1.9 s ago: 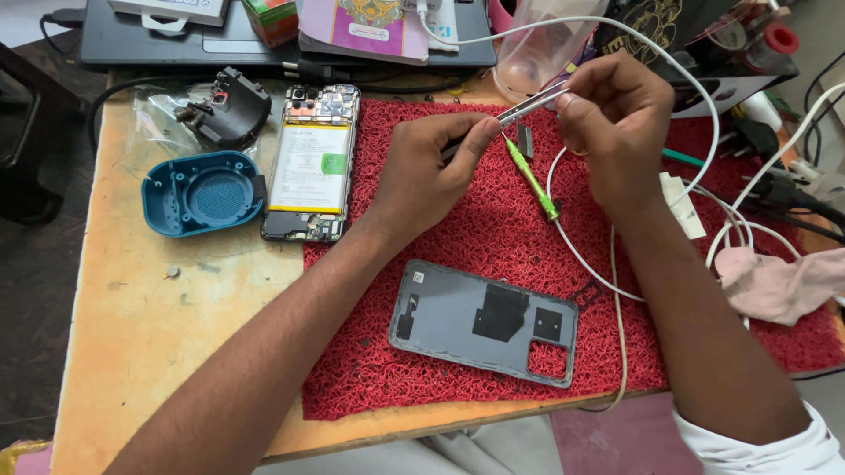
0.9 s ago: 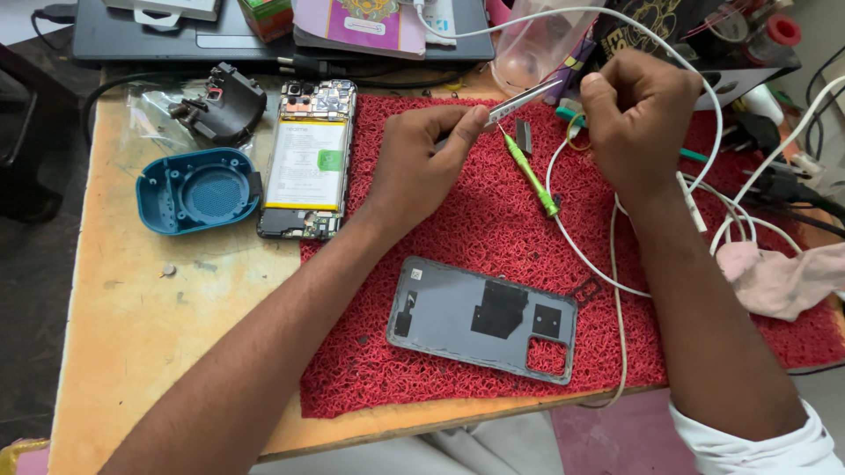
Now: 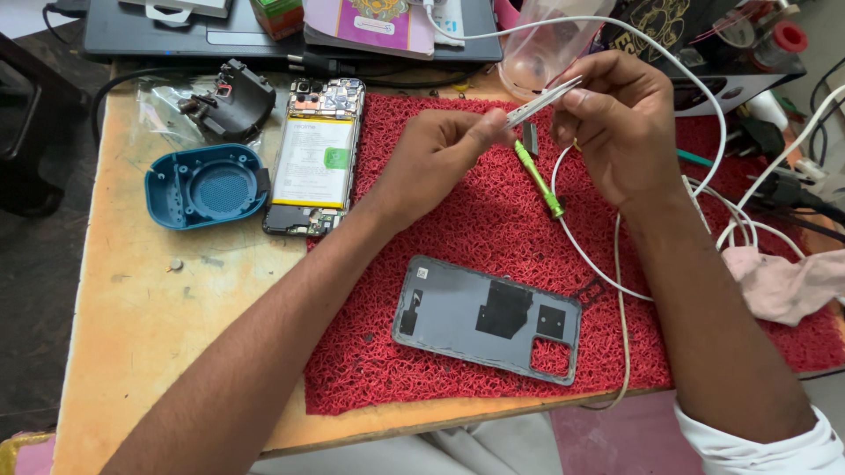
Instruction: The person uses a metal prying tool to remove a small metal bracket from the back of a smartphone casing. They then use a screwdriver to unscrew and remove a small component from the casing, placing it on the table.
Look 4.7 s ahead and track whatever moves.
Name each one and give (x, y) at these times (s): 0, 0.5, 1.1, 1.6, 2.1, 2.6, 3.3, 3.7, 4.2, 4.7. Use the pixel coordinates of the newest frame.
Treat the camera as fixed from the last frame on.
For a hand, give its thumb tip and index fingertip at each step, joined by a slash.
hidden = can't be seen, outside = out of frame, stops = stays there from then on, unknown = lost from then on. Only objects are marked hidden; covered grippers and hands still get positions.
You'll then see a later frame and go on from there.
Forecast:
metal tweezers: (523, 112) (522, 114) (523, 111) (522, 113) (525, 109) (523, 109) (515, 101) (516, 93) (577, 91) (534, 230)
left hand: (503, 124)/(513, 144) (502, 122)/(515, 151) (496, 119)/(505, 155) (498, 121)/(502, 151) (498, 122)/(499, 153) (499, 121)/(499, 150) (494, 116)/(494, 135) (490, 112)/(499, 121) (513, 136)/(517, 123) (444, 77)/(476, 88)
right hand: (577, 96)/(572, 82) (594, 75)/(588, 75) (636, 54)/(643, 44) (598, 78)/(597, 78) (600, 84)/(605, 75) (596, 85)/(600, 83) (584, 90)/(588, 102) (584, 82)/(580, 99) (602, 72)/(561, 95) (509, 293)/(507, 274)

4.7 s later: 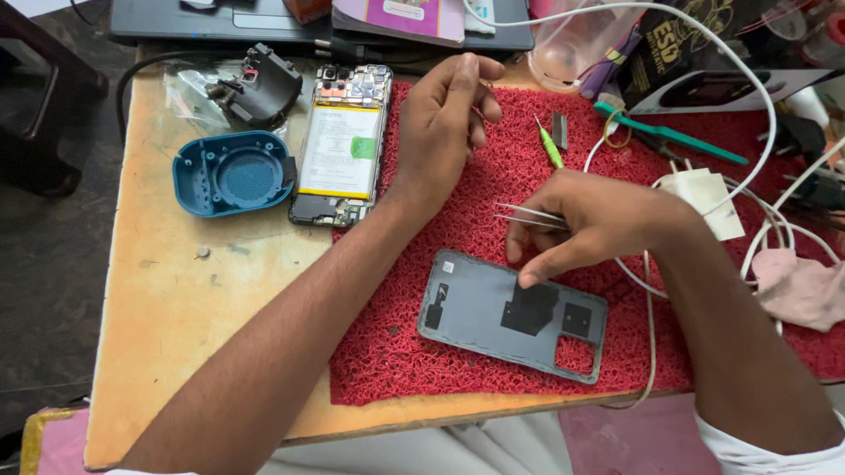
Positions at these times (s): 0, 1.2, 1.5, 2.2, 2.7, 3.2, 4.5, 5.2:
metal tweezers: (554, 222) (579, 9) hidden hidden hidden hidden (516, 137) (528, 125)
grey phone back cover: (512, 317) (467, 12) (456, 17) hidden hidden (460, 201) (369, 6) (394, 37)
left hand: (467, 63)/(499, 74) (484, 79)/(499, 78) (478, 88)/(478, 59) outside (648, 280)/(736, 230) (442, 118)/(414, 123) (425, 82)/(431, 73) (436, 101)/(450, 95)
right hand: (527, 285)/(525, 266) outside/(536, 4) (790, 85)/(776, 104) (515, 122)/(540, 106) (561, 66)/(577, 13) (508, 70)/(519, 79) (490, 129)/(486, 110) (509, 117)/(499, 92)

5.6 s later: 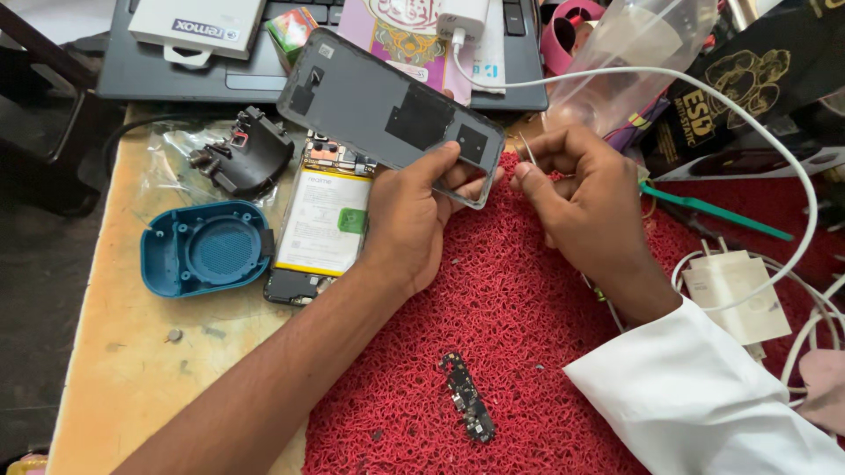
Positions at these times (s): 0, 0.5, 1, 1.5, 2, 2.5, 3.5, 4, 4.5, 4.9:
metal tweezers: (544, 178) (542, 188) (543, 191) (546, 196) (548, 196) (548, 187) (557, 159) (557, 171) (576, 169) (582, 177)
grey phone back cover: (391, 116) (397, 115) (401, 120) (421, 113) (420, 114) (419, 119) (390, 126) (393, 133) (402, 131) (403, 137)
left hand: (449, 144)/(466, 146) (454, 146)/(452, 149) (470, 145)/(477, 138) (479, 146)/(484, 153) (472, 145)/(493, 148) (473, 151)/(480, 141) (455, 137)/(467, 138) (463, 143)/(477, 145) (469, 149)/(483, 154) (473, 153)/(483, 152)
right hand: (524, 169)/(525, 159) (522, 175)/(522, 161) (521, 174)/(521, 166) (526, 171)/(521, 167) (527, 171)/(521, 161) (528, 172)/(525, 160) (534, 152)/(536, 139) (535, 166)/(539, 145) (555, 175)/(561, 159) (551, 182)/(558, 162)

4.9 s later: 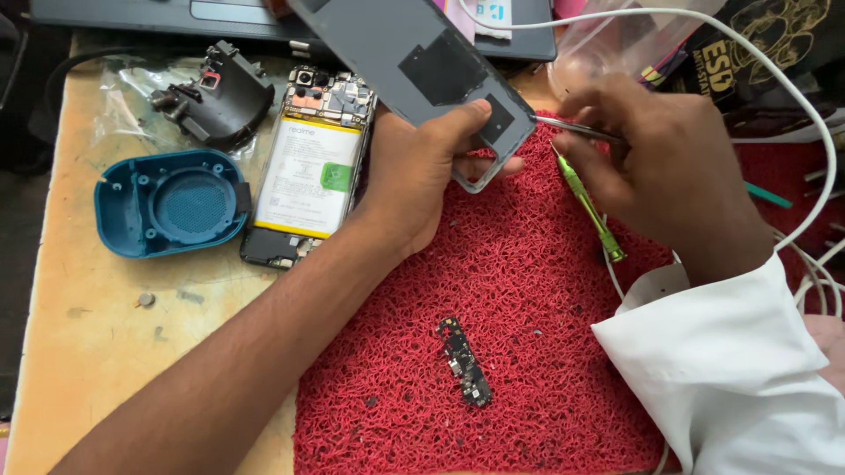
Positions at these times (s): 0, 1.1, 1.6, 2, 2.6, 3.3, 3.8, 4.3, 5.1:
metal tweezers: (597, 133) (594, 155) (599, 160) (595, 150) (596, 155) (599, 152) (641, 122) (700, 78) (511, 125)
grey phone back cover: (416, 55) (442, 84) (444, 85) (440, 81) (436, 82) (445, 86) (585, 180) (601, 383) (546, 420)
left hand: (479, 103)/(489, 104) (493, 128)/(500, 122) (494, 129)/(500, 120) (495, 130)/(501, 122) (491, 124)/(498, 118) (496, 128)/(500, 121) (513, 190)/(531, 189) (511, 274)/(470, 303) (526, 114)/(541, 108)
right hand: (563, 139)/(571, 117) (554, 170)/(562, 142) (554, 175)/(555, 147) (565, 160)/(558, 141) (558, 167)/(554, 148) (561, 164)/(562, 140) (724, 92)/(711, 91) (730, 51)/(724, 52) (566, 124)/(563, 82)

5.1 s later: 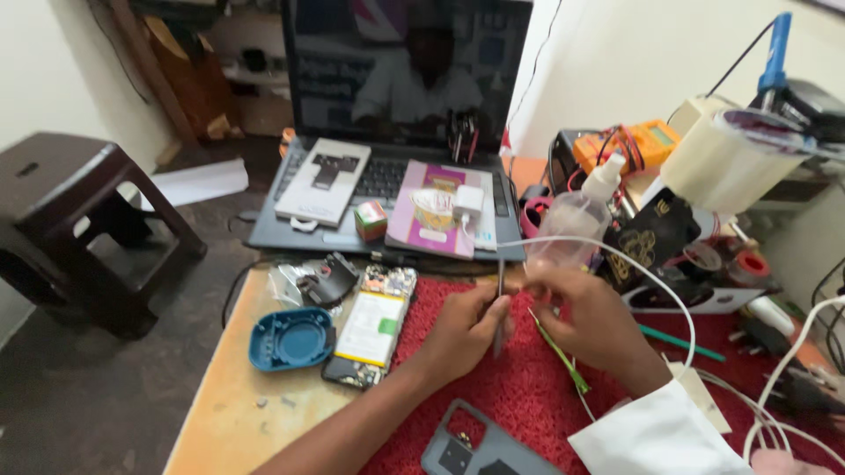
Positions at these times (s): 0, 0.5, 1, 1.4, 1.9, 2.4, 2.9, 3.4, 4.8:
metal tweezers: (500, 306) (503, 288) (505, 283) (512, 291) (505, 297) (501, 291) hidden hidden hidden
small razor blade: hidden hidden (543, 295) (543, 270) (530, 274) (520, 277) (516, 274) stops
left hand: (507, 300)/(518, 296) (507, 300)/(519, 290) (500, 292)/(517, 296) (507, 299)/(523, 297) (497, 303)/(517, 304) (517, 295)/(518, 309) (514, 289)/(500, 318) (511, 286)/(490, 322) (509, 287)/(488, 329)
right hand: (534, 306)/(527, 283) (560, 320)/(534, 289) (551, 302)/(550, 294) (549, 284)/(543, 263) (538, 278)/(541, 270) (524, 290)/(528, 279) (520, 288)/(524, 275) (520, 284)/(521, 275) (525, 280)/(527, 271)

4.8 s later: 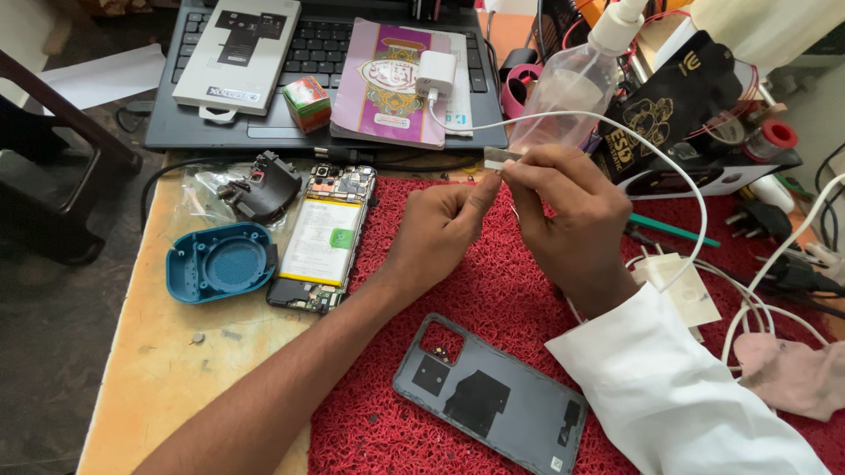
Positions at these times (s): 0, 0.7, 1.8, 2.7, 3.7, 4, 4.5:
metal tweezers: hidden (478, 186) hidden hidden hidden hidden (498, 175)
small razor blade: (502, 158) (503, 166) (499, 165) (500, 165) (499, 161) (507, 156) (498, 218)
left hand: (490, 184)/(464, 236) (488, 186)/(506, 188) (492, 183)/(499, 197) (489, 177)/(489, 209) (489, 172)/(481, 217) (491, 175)/(481, 220) (490, 182)/(495, 212)

